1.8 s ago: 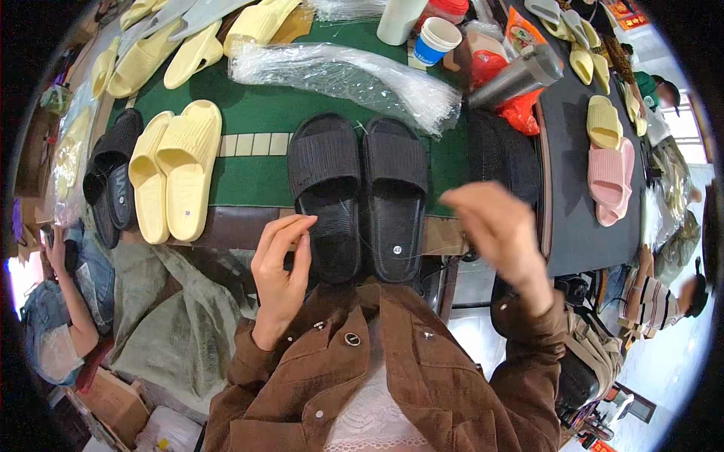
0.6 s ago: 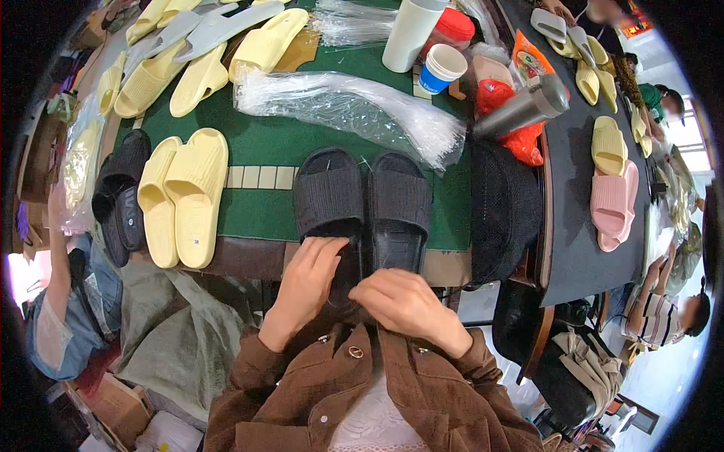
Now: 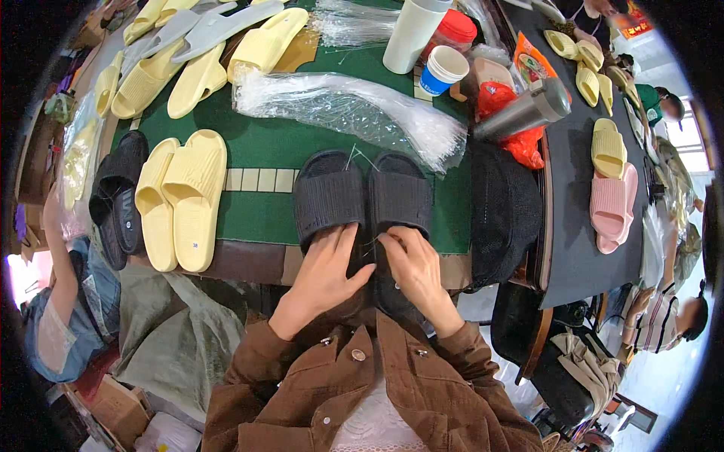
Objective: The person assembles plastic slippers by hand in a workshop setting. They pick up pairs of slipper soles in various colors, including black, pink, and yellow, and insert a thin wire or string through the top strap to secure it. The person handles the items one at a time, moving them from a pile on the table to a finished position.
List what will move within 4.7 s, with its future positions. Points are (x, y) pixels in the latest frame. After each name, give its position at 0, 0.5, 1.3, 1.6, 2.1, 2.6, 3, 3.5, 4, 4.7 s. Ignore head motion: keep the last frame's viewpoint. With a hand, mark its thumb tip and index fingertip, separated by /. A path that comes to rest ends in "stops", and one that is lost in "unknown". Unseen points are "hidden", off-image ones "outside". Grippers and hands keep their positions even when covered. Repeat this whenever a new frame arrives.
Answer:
black slipper: (330, 223) (333, 221) (322, 227) (327, 228) (325, 234) (326, 236) (326, 238) (325, 239) (327, 238) (334, 267)
black slipper with size sticker: (400, 226) (400, 224) (387, 248) stops
thin clear plastic tie: (371, 240) (370, 235) (363, 239) (356, 164) (356, 171) (349, 172) (349, 171) (350, 170) (343, 168) (361, 161)
left hand: (366, 264)/(350, 222) (378, 236)/(357, 231) (365, 246)/(347, 242) (369, 250)/(349, 240) (370, 251)/(350, 247) (371, 253)/(350, 251) (370, 256)/(351, 253) (372, 252)/(351, 249) (373, 254)/(352, 248) (348, 246)/(342, 228)
right hand: (390, 254)/(385, 236) (390, 244)/(384, 225) (400, 178)/(406, 167) (369, 163)/(371, 153) (360, 160)/(368, 156) (356, 170)/(355, 163) (367, 171)/(355, 168) (358, 151)/(351, 142) (347, 156)/(341, 148) (380, 148)/(373, 144)

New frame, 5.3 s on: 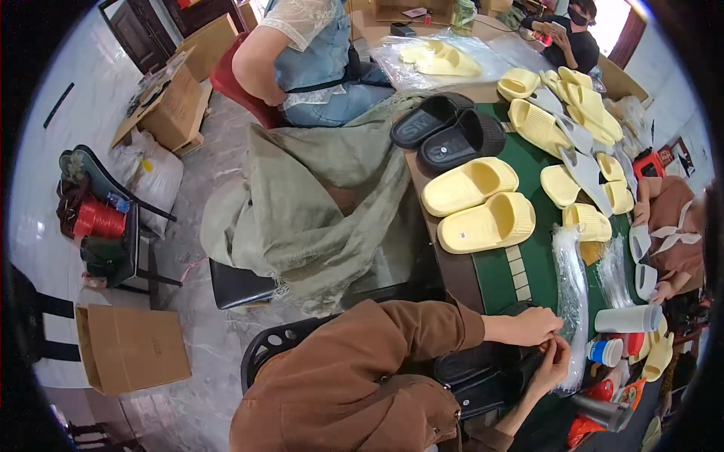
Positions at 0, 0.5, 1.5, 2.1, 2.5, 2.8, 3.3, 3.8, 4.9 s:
left hand: (551, 336)/(546, 334) (548, 341)/(548, 338) (546, 329)/(548, 326) (548, 326)/(550, 325) (547, 324)/(552, 323) (544, 323)/(554, 320) (545, 318)/(564, 309) (545, 315)/(562, 305) (549, 327)/(555, 323)
right hand: (556, 341)/(555, 337) (553, 344)/(554, 337) (552, 338)/(552, 332) (554, 334)/(554, 330) (557, 342)/(557, 336) (563, 349)/(561, 344) (566, 361)/(568, 356) (570, 366)/(571, 361) outside

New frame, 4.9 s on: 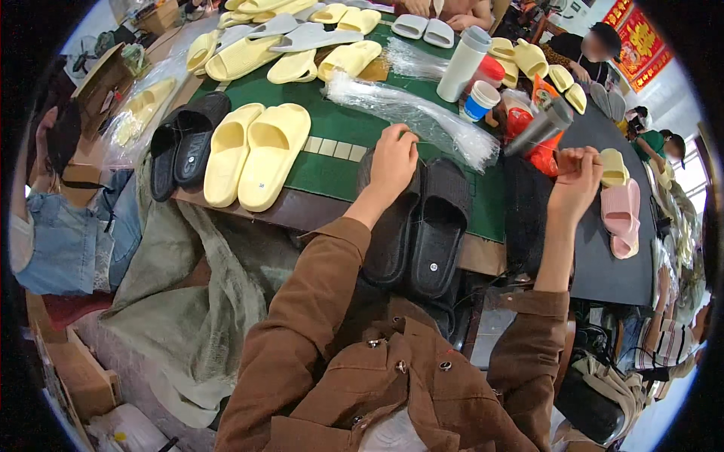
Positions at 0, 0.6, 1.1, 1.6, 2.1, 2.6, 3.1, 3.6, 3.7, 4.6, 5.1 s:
black slipper: (390, 226) (390, 226) (390, 226) (390, 226) (390, 226) (390, 226) (390, 226) (390, 226) (390, 226) (309, 162) (151, 132)
black slipper with size sticker: (440, 226) (440, 226) (440, 226) (440, 226) (440, 226) (440, 226) (440, 226) (440, 226) (440, 226) (379, 188) (194, 130)
pink slipper: (632, 215) (632, 215) (632, 216) (628, 210) (601, 215) (604, 228) (601, 226) (597, 214) (599, 216) (596, 215) (596, 222)
pink slipper: (618, 219) (618, 219) (616, 217) (608, 205) (583, 229) (579, 220) (580, 222) (575, 214) (576, 219) (580, 223) (579, 231)
left hand: (412, 144)/(414, 135) (411, 147)/(414, 143) (406, 144)/(409, 143) (404, 143)/(406, 143) (405, 144)/(408, 143) (406, 143)/(410, 142) (407, 165)/(415, 161) (416, 247)/(429, 215) (421, 242)/(429, 209) (344, 194)/(337, 169) (178, 123)/(172, 116)
right hand: (586, 154)/(584, 148) (621, 223)/(620, 215) (621, 241)/(620, 243) (618, 231)/(613, 235) (600, 275)/(596, 273) (586, 265)/(595, 257) (585, 252)/(607, 242) (594, 252)/(606, 236) (595, 254)/(608, 240) (595, 257)/(607, 246) (595, 266)/(607, 254)

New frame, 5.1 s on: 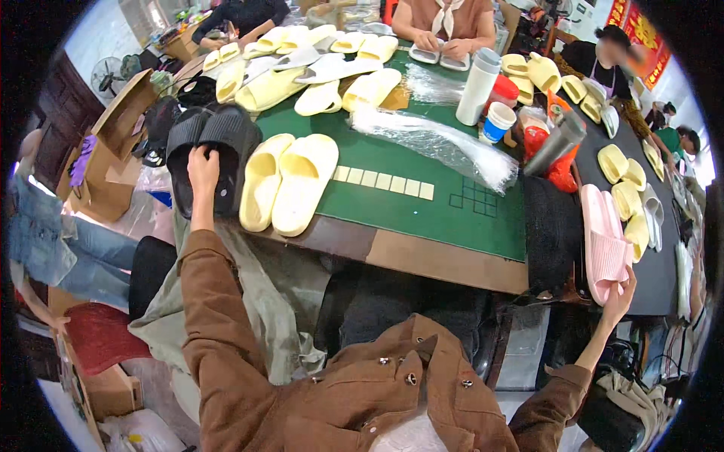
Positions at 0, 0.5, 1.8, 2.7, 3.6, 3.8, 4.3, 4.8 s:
pink slipper: (618, 235) (609, 205) (419, 199) (425, 223) stops
pink slipper: (601, 245) (584, 247) (441, 243) (474, 241) stops
left hand: (213, 151)/(206, 144) (220, 165)/(209, 150) (410, 240)/(408, 217) (421, 265)/(421, 249) (453, 239)/(464, 205) (453, 238)/(462, 205) unknown
right hand: (617, 280)/(629, 266) (619, 287)/(631, 270) (467, 267)/(482, 240) (541, 244)/(543, 220) (533, 167)/(537, 168) (508, 187)/(512, 190) (506, 194)/(503, 191) (493, 184)/(495, 182)

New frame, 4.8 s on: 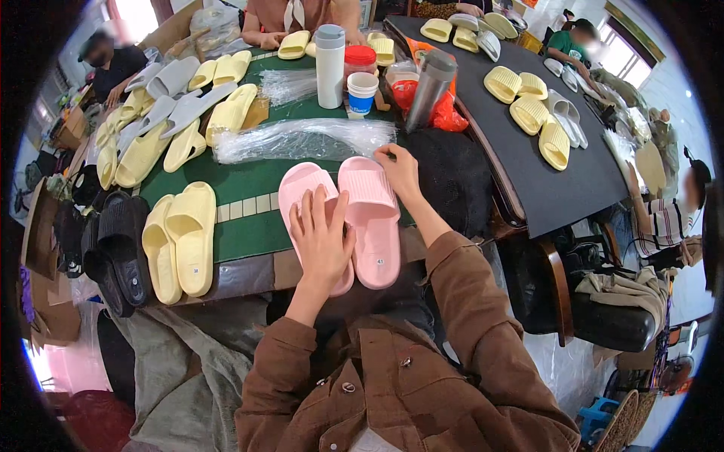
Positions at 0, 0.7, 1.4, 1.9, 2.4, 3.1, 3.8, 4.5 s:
thin clear plastic tie: (371, 154) (375, 146) (353, 181) (346, 199) (347, 241) (378, 318) (387, 332) (374, 340)
left hand: (350, 227)/(346, 193) (350, 233)/(349, 197) (346, 234)/(346, 197) (341, 225)/(327, 188) (329, 220)/(337, 206) (331, 259)/(339, 230) (354, 302)/(377, 286) (336, 289)/(349, 272)
right hand: (379, 154)/(381, 151) (383, 145)/(384, 144) (368, 178)/(361, 171) (362, 198)/(351, 194) (368, 240)/(353, 240) (395, 252)/(375, 251) (392, 242)/(375, 242) (382, 249)/(368, 249)

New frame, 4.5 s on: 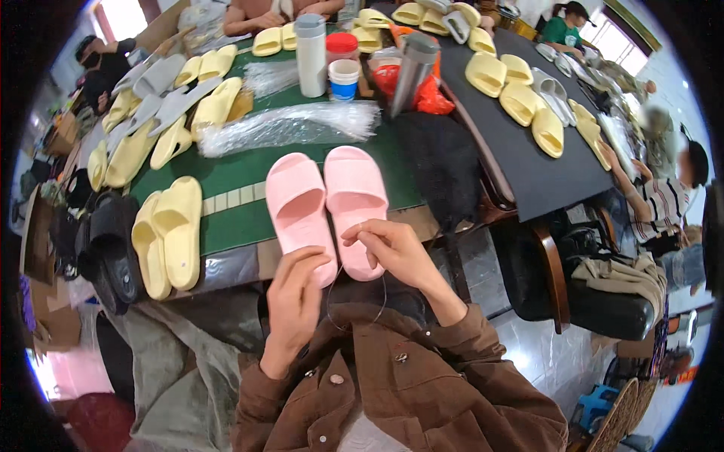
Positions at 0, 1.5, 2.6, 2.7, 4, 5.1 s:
thin clear plastic tie: (356, 329) (336, 234) (337, 227) (337, 227) (341, 198) (320, 164)
left hand: (315, 278)/(327, 260) (340, 228)/(308, 194) (343, 229)/(315, 193) (342, 229)/(315, 193) (341, 205)/(323, 198) (346, 208)/(324, 200)
right hand: (362, 235)/(348, 236) (351, 217)/(352, 201) (341, 208)/(345, 206) (341, 207)/(345, 205) (367, 156)/(364, 143) (322, 144)/(318, 144)

